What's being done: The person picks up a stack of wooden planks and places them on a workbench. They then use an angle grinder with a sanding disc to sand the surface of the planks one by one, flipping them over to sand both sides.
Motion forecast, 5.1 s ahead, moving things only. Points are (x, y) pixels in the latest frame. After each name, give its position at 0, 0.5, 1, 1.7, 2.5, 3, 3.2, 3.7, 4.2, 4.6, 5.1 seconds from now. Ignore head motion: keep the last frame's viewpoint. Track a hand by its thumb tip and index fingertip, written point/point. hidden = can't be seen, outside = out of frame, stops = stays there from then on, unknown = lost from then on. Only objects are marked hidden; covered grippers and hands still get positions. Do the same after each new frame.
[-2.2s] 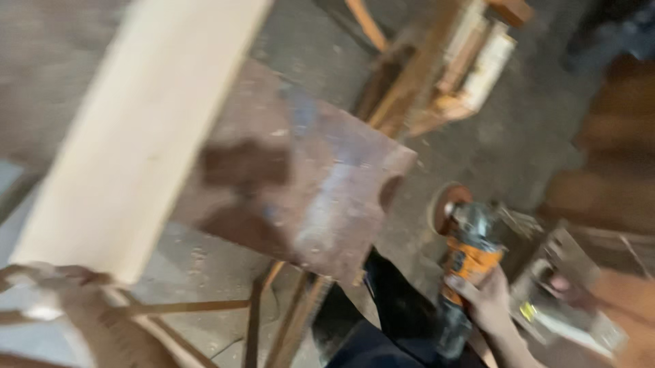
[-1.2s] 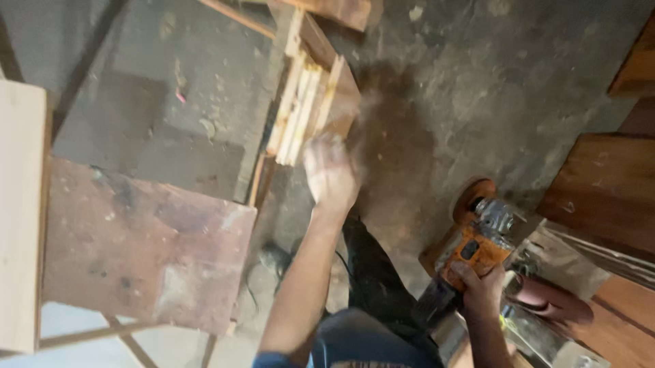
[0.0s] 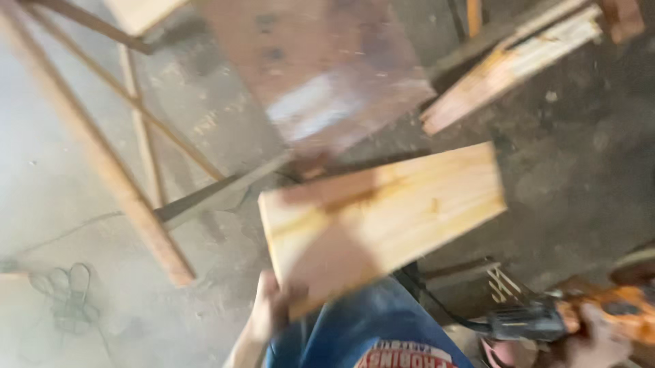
orange angle grinder with sanding disc: (609, 310) (497, 328) (359, 254) (220, 221) (164, 239) (245, 192) (285, 168) (341, 126) (383, 142) (343, 147) (201, 207)
pale wooden plank with knot and yellow streak: (389, 220) (225, 211) (231, 186) (224, 193) (224, 193) (224, 193) (224, 193) (224, 193) (224, 193) (224, 193) (230, 167)
left hand: (315, 286)/(321, 279) (157, 308)/(166, 294) (145, 266)/(146, 260) (231, 282)/(203, 246) (193, 268)/(185, 253) (271, 225)/(261, 213) (312, 202)/(298, 191) (328, 169)/(317, 152) (277, 141)/(252, 117) (238, 157)/(214, 145) (169, 240)/(154, 237)
right hand: (572, 308)/(583, 295) (499, 340)/(499, 326) (346, 274)/(362, 236) (216, 246)/(218, 218) (154, 262)/(167, 230) (231, 214)/(249, 184) (271, 188)/(289, 160) (325, 151)/(333, 125) (366, 166)/(376, 142) (333, 172)/(336, 147) (197, 232)/(198, 209)

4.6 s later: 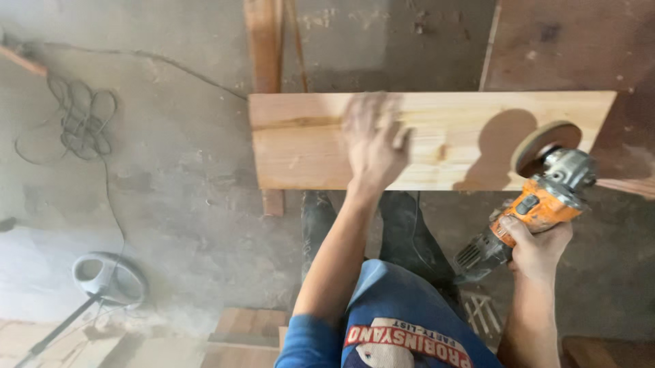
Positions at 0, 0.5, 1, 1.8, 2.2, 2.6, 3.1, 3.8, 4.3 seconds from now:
orange angle grinder with sanding disc: (538, 204) (357, 182) (298, 149) (487, 161) (574, 167) (535, 157) (607, 152) (369, 172) (285, 179)
pale wooden plank with knot and yellow streak: (425, 141) (378, 148) (363, 147) (390, 143) (386, 143) (386, 143) (388, 143) (408, 128) (408, 128)
left hand: (404, 135)/(392, 109) (271, 171)/(256, 158) (270, 174)/(255, 151) (271, 160)/(247, 143) (257, 156)/(244, 139) (260, 156)/(247, 140) (259, 157)/(248, 141) (372, 233)/(357, 191) (313, 225)/(301, 200)
right hand: (505, 220)/(526, 196) (333, 200)/(346, 178) (284, 169)/(310, 143) (464, 176)/(500, 161) (543, 176)/(559, 166) (509, 171)/(540, 153) (565, 161)/(589, 152) (344, 184)/(377, 162) (267, 199)/(292, 172)

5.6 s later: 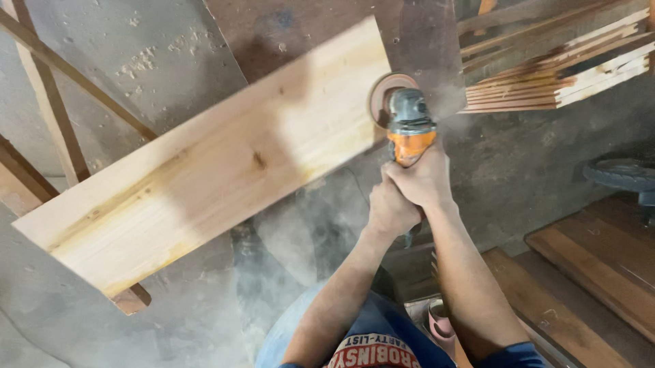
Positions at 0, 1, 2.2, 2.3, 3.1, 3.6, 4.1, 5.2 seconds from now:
orange angle grinder with sanding disc: (411, 142) (180, 257) (345, 160) (357, 152) (297, 170) (167, 256) (196, 239) (411, 68)
left hand: (427, 197)/(397, 169) (225, 294)/(208, 272) (383, 215)/(351, 187) (392, 208)/(359, 180) (337, 217)/(308, 192) (219, 290)/(195, 268) (244, 275)/(227, 256) (433, 131)/(395, 104)
right hand: (387, 163)/(413, 136) (165, 286)/(178, 247) (330, 187)/(354, 151) (342, 179)/(367, 143) (283, 194)/(306, 158) (159, 289)/(172, 246) (192, 268)/(204, 229) (385, 97)/(399, 68)

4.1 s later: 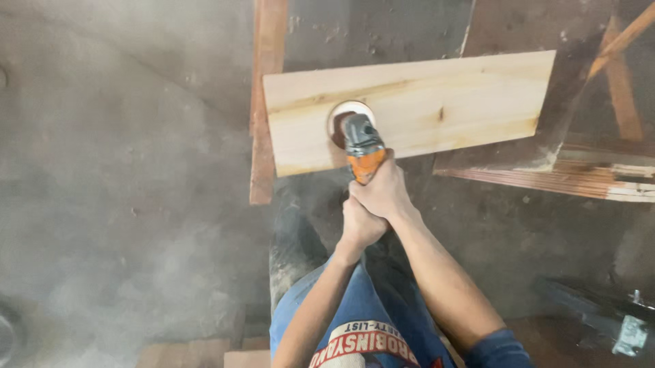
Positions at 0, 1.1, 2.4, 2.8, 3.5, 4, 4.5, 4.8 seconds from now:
orange angle grinder with sanding disc: (366, 162) (555, 123) (343, 189) (426, 177) (537, 157) (520, 142) (410, 159) (364, 177)
left hand: (394, 206)/(375, 188) (553, 169)/(527, 142) (381, 222)/(362, 202) (446, 222)/(432, 204) (541, 203)/(517, 176) (533, 179)/(506, 154) (420, 207)/(402, 193) (382, 219)/(364, 202)
right hand: (355, 182)/(378, 157) (534, 132)/(546, 119) (337, 206)/(357, 178) (416, 190)/(438, 171) (524, 166)/(547, 151) (504, 144)/(530, 129) (391, 179)/(417, 160) (349, 197)/(371, 179)

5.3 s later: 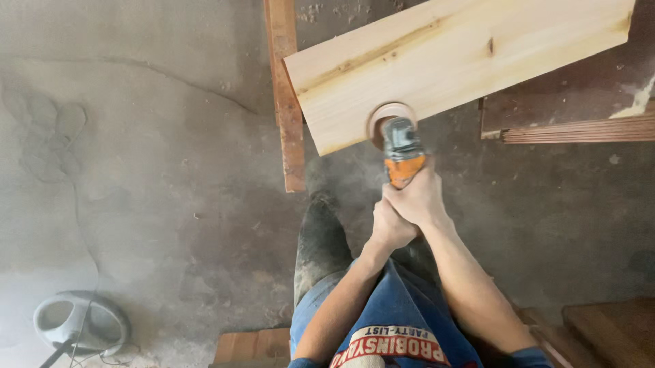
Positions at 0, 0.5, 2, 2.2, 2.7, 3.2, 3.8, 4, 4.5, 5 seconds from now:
orange angle grinder with sanding disc: (404, 168) (366, 182) (545, 219) (564, 211) (609, 197) (447, 176) (583, 151) (535, 154) (429, 175) (559, 163)
pale wooden plank with knot and yellow streak: (458, 56) (458, 56) (454, 92) (506, 82) (561, 75) (542, 87) (531, 88) (539, 88) stops
left hand: (423, 215)/(405, 192) (398, 220)/(379, 200) (358, 134)/(366, 129) (419, 128)/(416, 136) (416, 130)/(414, 131) (419, 44)/(417, 33) (407, 43)/(405, 29) (436, 152)/(432, 143) (460, 218)/(444, 200) (545, 215)/(527, 195)
right hand: (385, 184)/(413, 158) (360, 199)/(381, 176) (511, 226)/(534, 207) (532, 218)/(553, 201) (573, 205)/(593, 183) (439, 188)/(462, 172) (550, 158)/(578, 147) (508, 161)/(541, 145) (437, 185)/(464, 166) (540, 167)/(578, 152)

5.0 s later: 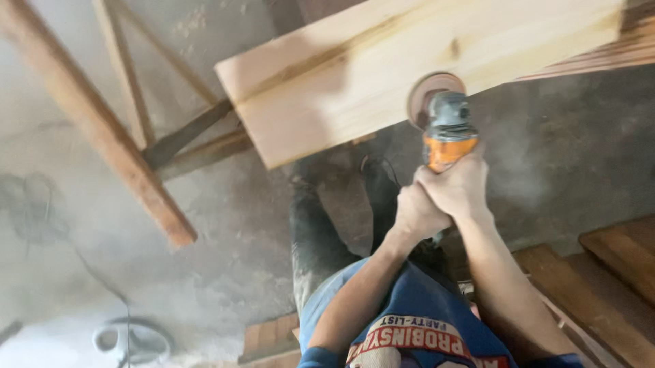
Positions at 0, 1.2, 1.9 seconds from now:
orange angle grinder with sanding disc: (449, 150) (334, 197) outside
left hand: (451, 208)/(434, 186) (375, 240)/(368, 224) (473, 107)/(464, 34)
right hand: (419, 167)/(459, 139) (328, 218)/(352, 190) (617, 154)/outside

